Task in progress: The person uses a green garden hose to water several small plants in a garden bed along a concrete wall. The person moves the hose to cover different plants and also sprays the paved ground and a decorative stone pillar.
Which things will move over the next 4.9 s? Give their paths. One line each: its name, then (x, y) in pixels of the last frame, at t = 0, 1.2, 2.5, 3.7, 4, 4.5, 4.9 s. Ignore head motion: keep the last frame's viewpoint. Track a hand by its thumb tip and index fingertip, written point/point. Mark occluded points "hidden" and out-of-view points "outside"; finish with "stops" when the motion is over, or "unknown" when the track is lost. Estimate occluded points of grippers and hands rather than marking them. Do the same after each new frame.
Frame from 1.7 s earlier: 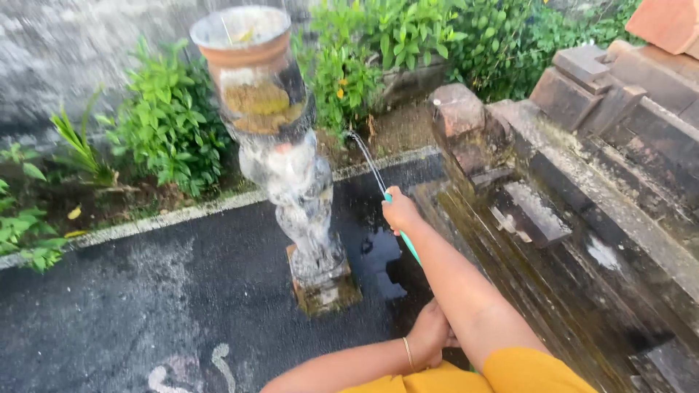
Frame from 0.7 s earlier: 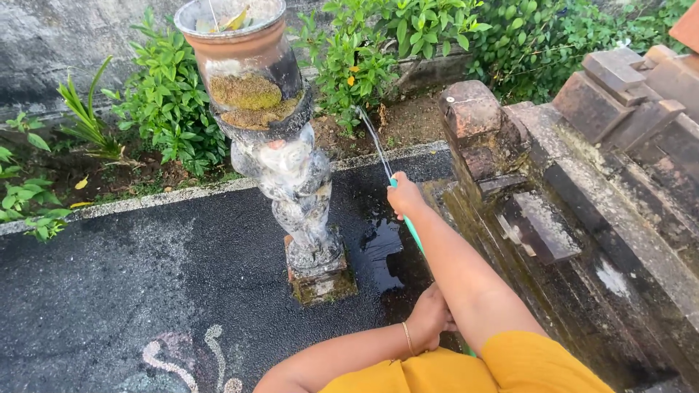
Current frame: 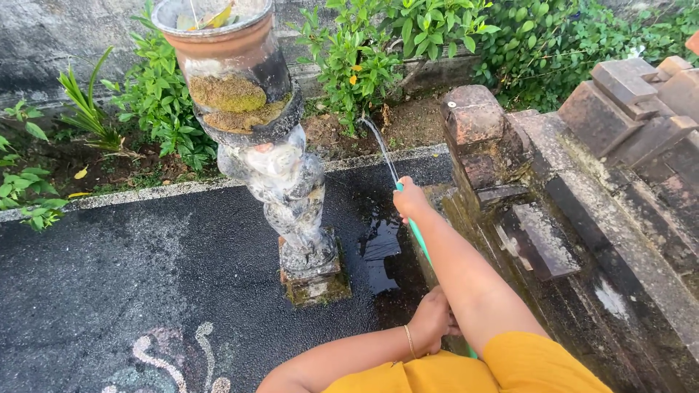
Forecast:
green garden hose: (421, 241) (423, 246) (432, 253) (433, 250) (432, 250) (430, 251) (426, 247)
left hand: (450, 296)/(462, 292) (447, 301)/(461, 295) (454, 305)/(465, 304) stops
right hand: (397, 191)/(398, 185) (398, 193)/(400, 188) (408, 196)/(409, 190) (410, 199)/(412, 192) (409, 201)/(409, 195) (407, 202)/(408, 195) (402, 200)/(403, 193)

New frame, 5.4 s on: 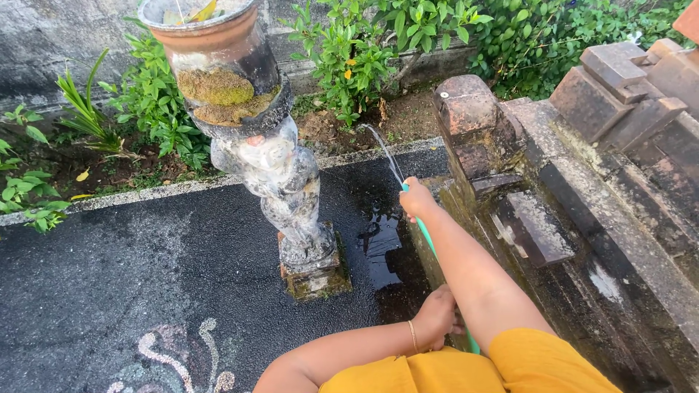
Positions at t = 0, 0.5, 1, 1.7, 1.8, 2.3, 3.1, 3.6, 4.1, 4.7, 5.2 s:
green garden hose: (428, 239) (431, 245) (430, 247) (430, 241) (432, 239) (435, 241) (437, 237) (437, 236) (439, 245) stops
left hand: (456, 295)/(467, 296) (454, 295)/(463, 296) (443, 273)/(453, 286) (438, 267)/(450, 282) (439, 266)/(451, 281) (438, 266)/(450, 281) (441, 266)/(453, 281) (440, 264)/(452, 278) (445, 276)/(457, 291) stops
right hand: (403, 192)/(405, 185) (403, 187)/(405, 181) (405, 166)/(407, 162) (426, 150)/(428, 145) (432, 148)/(434, 142) (445, 146)/(447, 138) (423, 146)/(424, 137) (445, 145)/(448, 138) (429, 165)/(430, 158) (412, 173)/(412, 170) (415, 174)/(415, 172)

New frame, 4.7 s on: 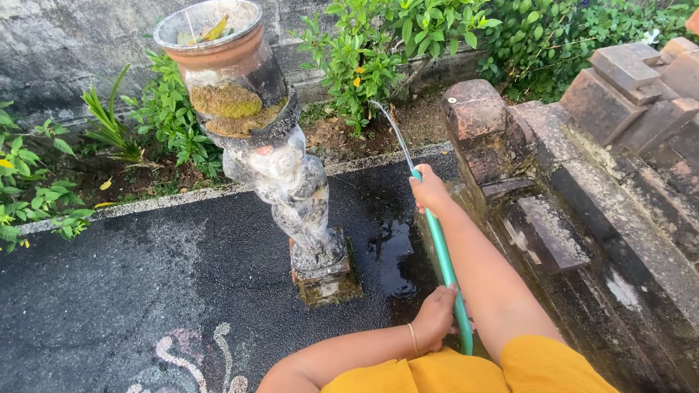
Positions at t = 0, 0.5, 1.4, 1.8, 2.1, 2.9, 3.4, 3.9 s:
right hand: (413, 178)/(413, 175) (416, 179)/(416, 176) (415, 183)/(416, 179) (410, 185)/(411, 182) (409, 185)/(410, 183) (412, 187)/(411, 185) (409, 187)/(410, 183) (423, 189)/(426, 182)

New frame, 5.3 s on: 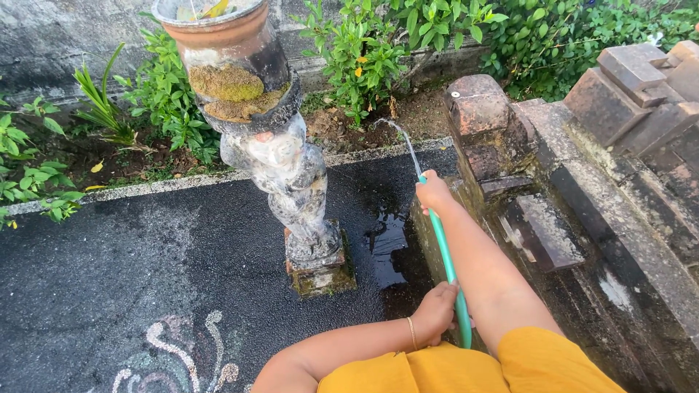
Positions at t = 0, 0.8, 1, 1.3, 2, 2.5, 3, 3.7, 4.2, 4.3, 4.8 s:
green garden hose: (444, 251) (444, 250) (444, 250) (443, 249) (444, 250) (445, 250) (444, 250) (442, 248) (436, 246) (433, 247) (413, 271)
left hand: (457, 280)/(461, 296) (457, 279)/(462, 296) (457, 278)/(462, 295) (456, 276)/(459, 293) (457, 277)/(461, 293) (456, 276)/(462, 292) (457, 277)/(460, 294) (454, 274)/(458, 290) (443, 271)/(455, 286) (440, 272)/(452, 287) (418, 296)/(429, 313)
right hand: (420, 183)/(422, 177) (414, 181)/(415, 178) (414, 181)/(415, 180) (414, 177)/(414, 174) (418, 180)/(421, 175) (417, 181)/(417, 179) (415, 181)/(416, 180) (414, 176)/(415, 173) (416, 165)/(418, 159) (415, 165)/(417, 158) (389, 181)/(393, 171)

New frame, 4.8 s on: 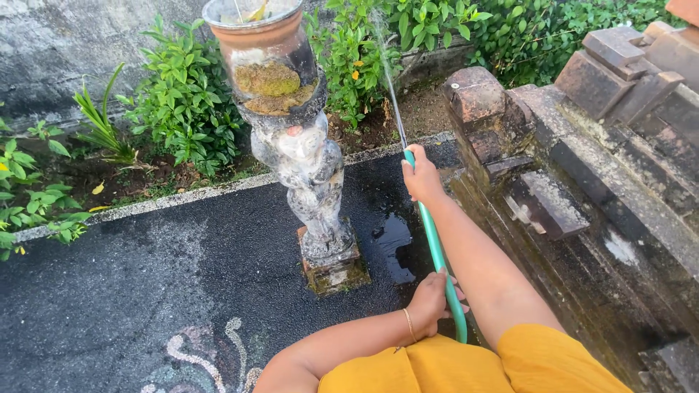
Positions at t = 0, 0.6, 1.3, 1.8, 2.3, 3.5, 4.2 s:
green garden hose: (435, 245) (430, 288) (465, 346) (487, 376) (378, 390) (251, 359) (246, 341)
left hand: (441, 268)/(454, 283) (439, 320)/(449, 337) (475, 381)/outside outside outside (282, 386)/(301, 388) (276, 368)/(295, 370)
right hand: (405, 163)/(407, 153) (403, 211)/(405, 205) (436, 255)/(437, 242) (464, 282)/(462, 271) (331, 316)/(331, 303) (173, 312)/(179, 303) (177, 287)/(179, 279)

